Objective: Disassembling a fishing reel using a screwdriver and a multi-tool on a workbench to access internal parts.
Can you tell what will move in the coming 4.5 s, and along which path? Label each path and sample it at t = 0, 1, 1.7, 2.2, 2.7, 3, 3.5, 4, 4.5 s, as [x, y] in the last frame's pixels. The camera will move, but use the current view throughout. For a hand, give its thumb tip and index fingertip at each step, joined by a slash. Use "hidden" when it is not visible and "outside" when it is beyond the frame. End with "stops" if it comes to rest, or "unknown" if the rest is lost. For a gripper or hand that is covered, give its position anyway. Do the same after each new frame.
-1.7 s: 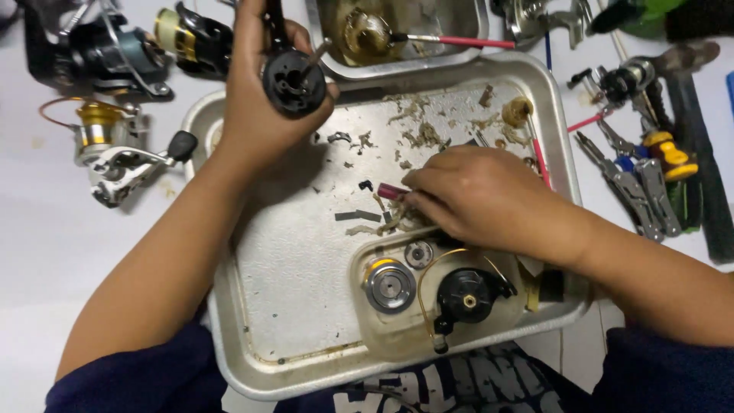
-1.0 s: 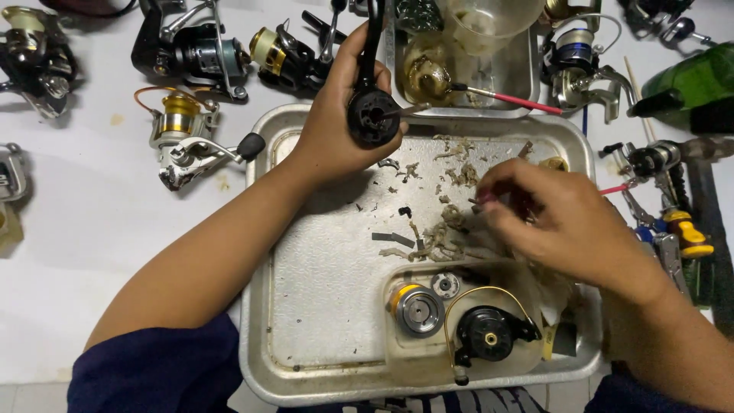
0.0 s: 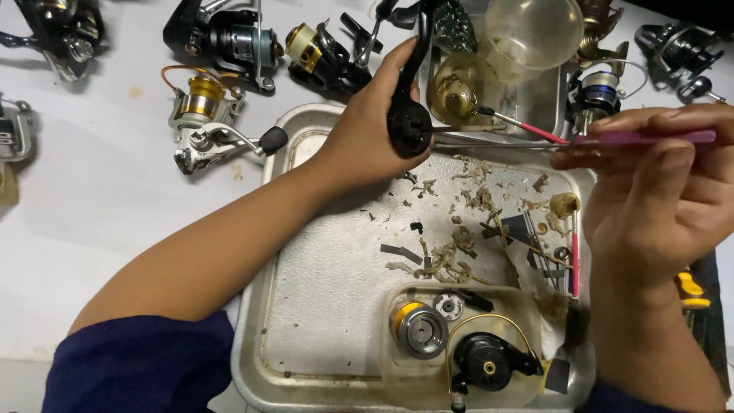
black fishing reel body: [409, 126] [413, 135] [421, 152] [420, 163] [419, 170] [418, 166] [419, 157] [419, 153] [422, 159]
pink-handled screwdriver: [596, 141] [582, 156] [544, 199] [518, 217] [507, 222] [507, 220] [537, 220] stops
left hand: [435, 145]/[420, 43] [433, 159]/[431, 50] [418, 159]/[446, 64] [390, 165]/[446, 79] [391, 171]/[452, 89] [408, 164]/[447, 84] [427, 167]/[443, 75] [438, 169]/[443, 68] [434, 167]/[447, 72]
right hand: [678, 142]/[660, 129] [651, 161]/[643, 127] [542, 209]/[510, 198] [517, 231]/[505, 222] [521, 242]/[514, 230] [523, 234]/[521, 234] [535, 230]/[524, 209] [551, 229]/[527, 206] [544, 228]/[529, 194]

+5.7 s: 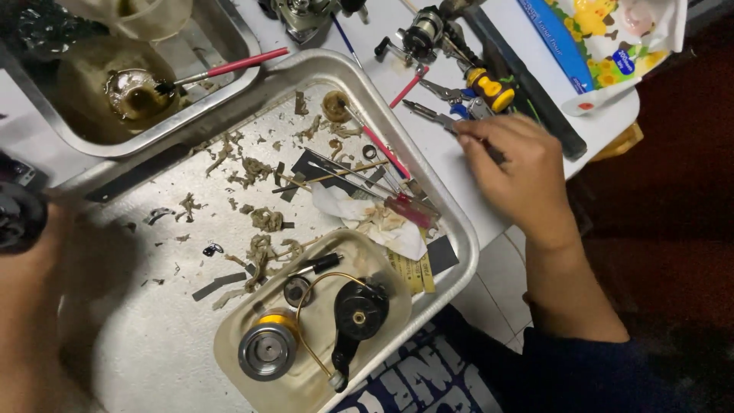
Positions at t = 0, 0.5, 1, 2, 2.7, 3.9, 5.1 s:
black fishing reel body: [16, 216] [0, 218] [23, 206] [40, 221] [13, 224] outside outside
left hand: [60, 198]/[43, 192] [53, 201]/outside [80, 201]/outside [107, 220]/outside [70, 200]/outside outside outside
right hand: [467, 136]/[456, 130] [407, 111]/[409, 110] [419, 102]/[422, 90] [419, 101]/[421, 92] [409, 99]/[408, 93] [407, 99]/[412, 100] [396, 104]/[394, 99]

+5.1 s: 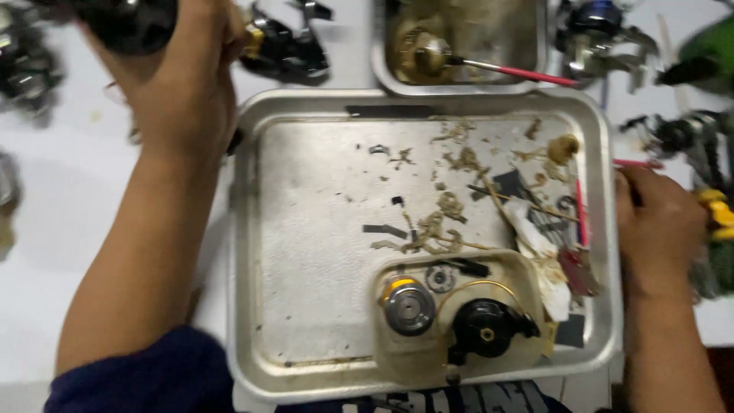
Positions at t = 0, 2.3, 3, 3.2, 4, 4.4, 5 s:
black fishing reel body: [128, 21] hidden [289, 98] [331, 102] [345, 110] [326, 108] [297, 115]
black bit holder strip: [733, 156] [733, 156] [733, 156] [733, 156] [733, 156] [733, 156] outside
right hand: [621, 179]/[618, 172] [725, 150]/[730, 150] [724, 137]/[724, 120] [714, 136]/[718, 128] [675, 142]/[687, 142] [698, 157]/[722, 152] [732, 152]/[733, 155]

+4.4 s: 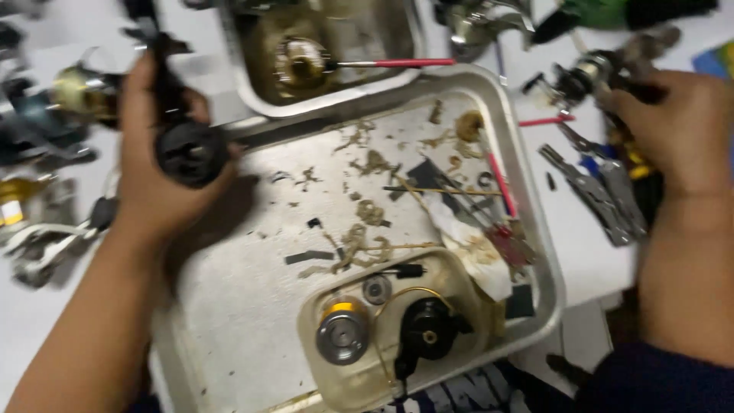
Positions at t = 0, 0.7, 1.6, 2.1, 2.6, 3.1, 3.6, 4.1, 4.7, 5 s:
black fishing reel body: [190, 153] [176, 162] [198, 159] [196, 157] [200, 190] [247, 287] [260, 274] [287, 291] [222, 211] [210, 175]
black bit holder strip: [642, 92] [660, 98] [670, 118] [673, 129] [570, 147] [326, 248] [351, 248] [371, 241] [554, 142] [709, 72]
left hand: [239, 146]/[159, 58] [217, 154]/[192, 118] [239, 161]/[171, 57] [236, 155]/[166, 57] [256, 201]/[229, 92] [310, 319]/[335, 197] [318, 294]/[334, 197] [336, 315]/[357, 217] [280, 217]/[255, 123] [266, 170]/[228, 97]
right hand: [608, 92]/[631, 81] [632, 83]/[635, 85] [647, 99]/[656, 101] [648, 115]/[651, 113] [578, 143]/[579, 137] [357, 205]/[368, 207] [363, 200]/[366, 201] [388, 161]/[393, 161] [615, 71]/[618, 69] outside

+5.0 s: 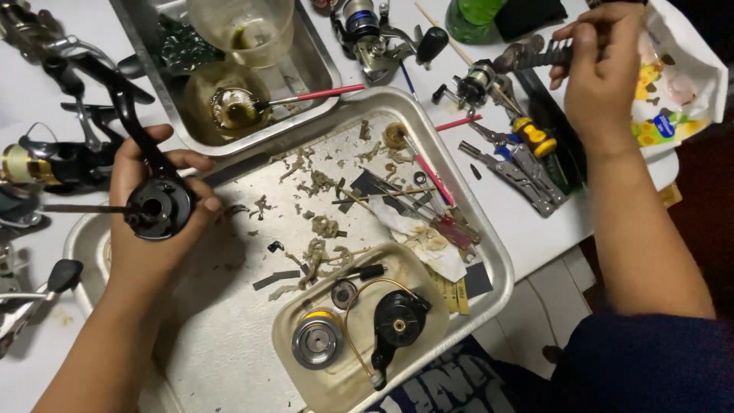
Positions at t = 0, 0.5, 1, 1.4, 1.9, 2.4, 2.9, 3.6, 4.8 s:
black fishing reel body: [158, 208] [185, 196] [200, 196] [213, 201] [221, 202] [228, 203] [230, 203] [232, 202] [205, 257]
small dark screwdriver bit: hidden hidden [255, 187] [232, 205] [234, 202] [235, 201] [242, 202] [242, 200] [274, 175]
left hand: [211, 196]/[165, 137] [222, 192]/[158, 131] [236, 198]/[164, 134] [242, 207]/[181, 139] [250, 212]/[193, 144] [255, 213]/[197, 144] [258, 214]/[199, 143] [264, 215]/[205, 144] [258, 266]/[255, 178]
right hand: [586, 26]/[584, 24] [562, 63]/[556, 59] [273, 195]/[269, 177] [248, 211]/[254, 179] [245, 205]/[251, 168] [247, 207]/[252, 168] [254, 205]/[259, 166] [253, 205]/[256, 167] [282, 177]/[277, 161]

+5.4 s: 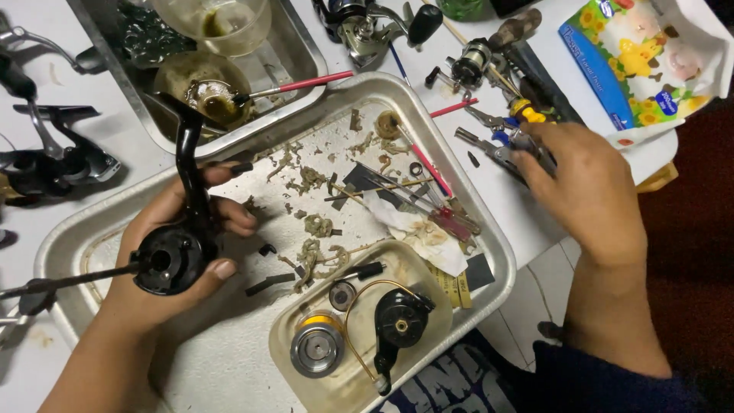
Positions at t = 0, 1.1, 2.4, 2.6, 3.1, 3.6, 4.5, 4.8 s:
black fishing reel body: [172, 258] [192, 273] [230, 270] [232, 270] [215, 275] [236, 283] [180, 222] [200, 220]
silver folding multi-tool: [525, 155] [438, 183] [413, 188] [409, 192] [414, 184] [409, 189] [489, 148] [488, 177]
small dark screwdriver bit: [242, 168] [259, 197] [275, 206] [275, 214] [280, 191] [291, 195] hidden hidden
left hand: [232, 265]/[225, 174] [255, 289]/[252, 195] [269, 287]/[265, 198] [271, 287]/[266, 198] [268, 287]/[260, 194] [280, 296]/[266, 196] [235, 232]/[154, 151] [256, 234]/[178, 143]
right hand: [515, 154]/[525, 126] [436, 197]/[446, 152] [406, 207]/[408, 163] [398, 215]/[403, 166] [400, 212]/[406, 156] [403, 216]/[401, 163] [491, 172]/[436, 136] [474, 237]/[473, 149]

